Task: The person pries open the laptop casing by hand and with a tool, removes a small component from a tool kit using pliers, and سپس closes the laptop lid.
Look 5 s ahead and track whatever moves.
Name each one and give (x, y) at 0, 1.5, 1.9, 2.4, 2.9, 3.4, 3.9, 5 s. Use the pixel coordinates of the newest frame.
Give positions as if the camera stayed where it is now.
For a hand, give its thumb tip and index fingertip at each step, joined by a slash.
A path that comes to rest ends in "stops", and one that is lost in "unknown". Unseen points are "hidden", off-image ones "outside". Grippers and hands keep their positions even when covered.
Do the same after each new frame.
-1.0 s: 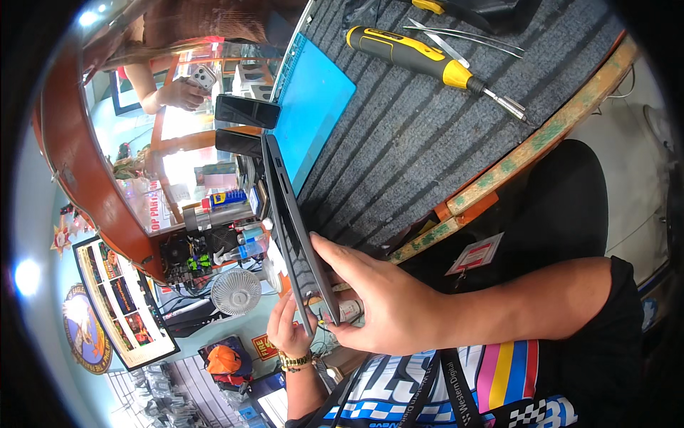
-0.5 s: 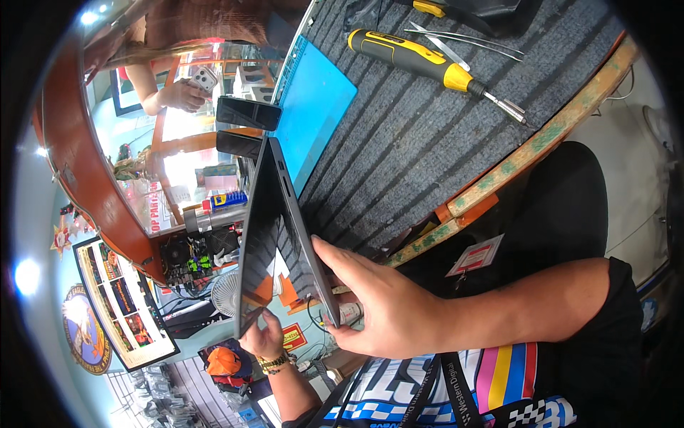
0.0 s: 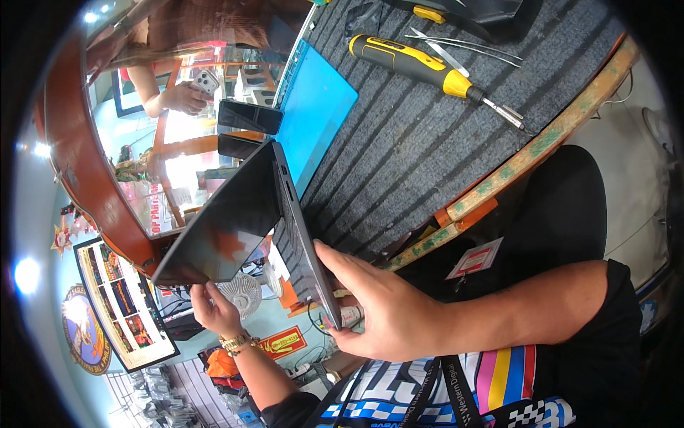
silver-grey laptop: (269, 223) (270, 210) (293, 201) (314, 181) (326, 174) (304, 210) (295, 220) (317, 242)
left hand: (207, 282)/(201, 276) (338, 330)/(283, 252) (361, 284)/(331, 260) (375, 270)/(344, 252) (321, 284)/(302, 271) (317, 297)/(299, 283) (200, 244)/(188, 231) (249, 264)/(239, 260)
right hand: (333, 332)/(321, 242) (335, 337)/(316, 250) (343, 243)/(338, 195) (331, 106)/(340, 118) (353, 96)/(382, 112) (381, 93)/(394, 91) (425, 129)/(417, 107) (418, 149)/(408, 131)

